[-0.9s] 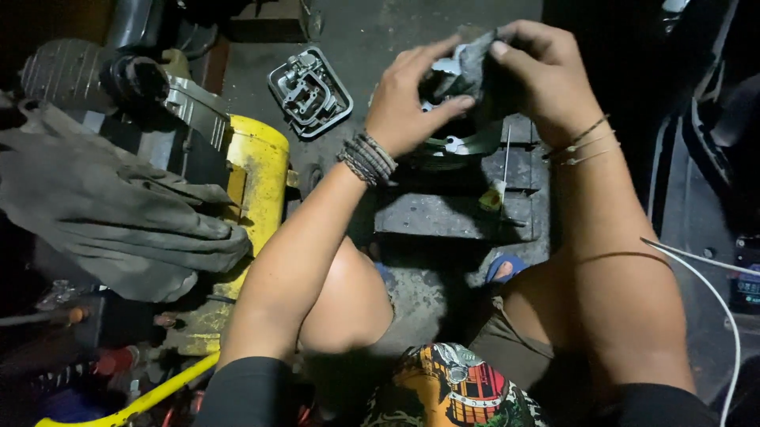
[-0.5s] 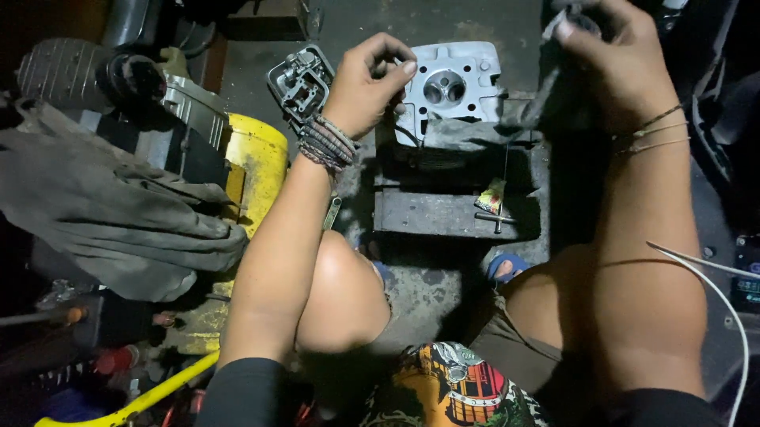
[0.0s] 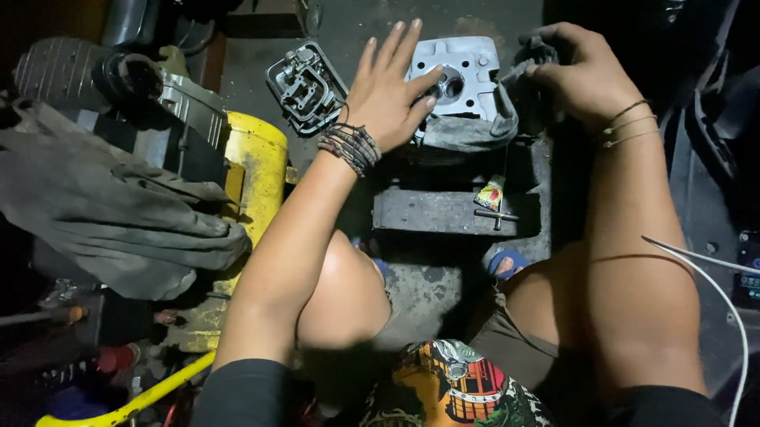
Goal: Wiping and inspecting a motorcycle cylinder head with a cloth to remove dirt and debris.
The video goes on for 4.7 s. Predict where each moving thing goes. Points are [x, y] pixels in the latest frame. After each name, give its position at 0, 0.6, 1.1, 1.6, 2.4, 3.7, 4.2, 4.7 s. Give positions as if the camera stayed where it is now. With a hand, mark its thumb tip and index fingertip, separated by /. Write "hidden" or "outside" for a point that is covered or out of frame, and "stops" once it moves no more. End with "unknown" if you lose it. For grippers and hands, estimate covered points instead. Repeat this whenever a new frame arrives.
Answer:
grey cleaning rag: [508, 101] [505, 100] [503, 100] [502, 102] [503, 99] [447, 120] [441, 90] [437, 60]
left hand: [433, 99]/[441, 68] [444, 105]/[434, 66] [450, 113]/[436, 78] [453, 115]/[449, 91] [439, 122]/[448, 94] [399, 88]/[386, 57] [400, 73]/[405, 66] [400, 73]/[403, 61]
right hand: [538, 74]/[530, 42] [532, 72]/[527, 44] [527, 73]/[522, 44] [520, 79]/[515, 49] [528, 74]/[517, 43] [463, 135]/[438, 89] [408, 133]/[411, 76] [414, 112]/[418, 46]

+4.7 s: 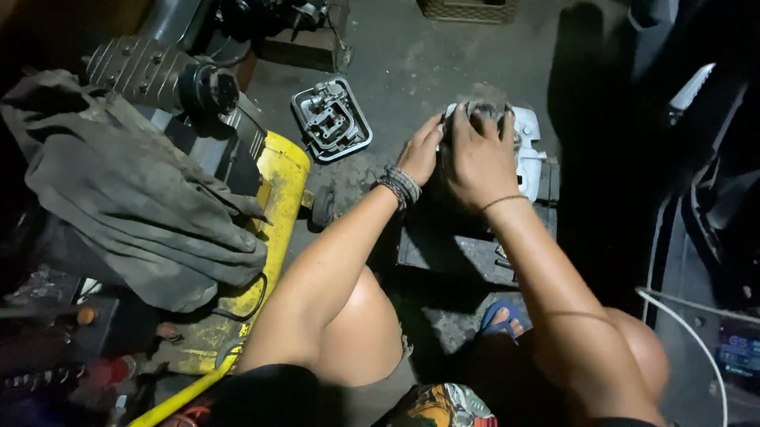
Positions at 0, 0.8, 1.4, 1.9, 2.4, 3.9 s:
grey cleaning rag: [480, 121] [481, 120] [502, 131] [495, 132] [518, 124] [506, 130]
silver motorcycle cylinder head: [493, 152] [493, 157] [503, 156] [495, 161] [485, 154] [499, 166]
left hand: [442, 125]/[441, 113] [453, 139]/[447, 112] [432, 175]/[427, 145] [468, 156]/[458, 122] [473, 160]/[456, 126] [445, 157]/[446, 119]
right hand: [449, 162]/[465, 106] [427, 144]/[455, 107] [427, 135]/[461, 101] [418, 129]/[456, 101] [483, 118]/[496, 89] [429, 150]/[458, 115]

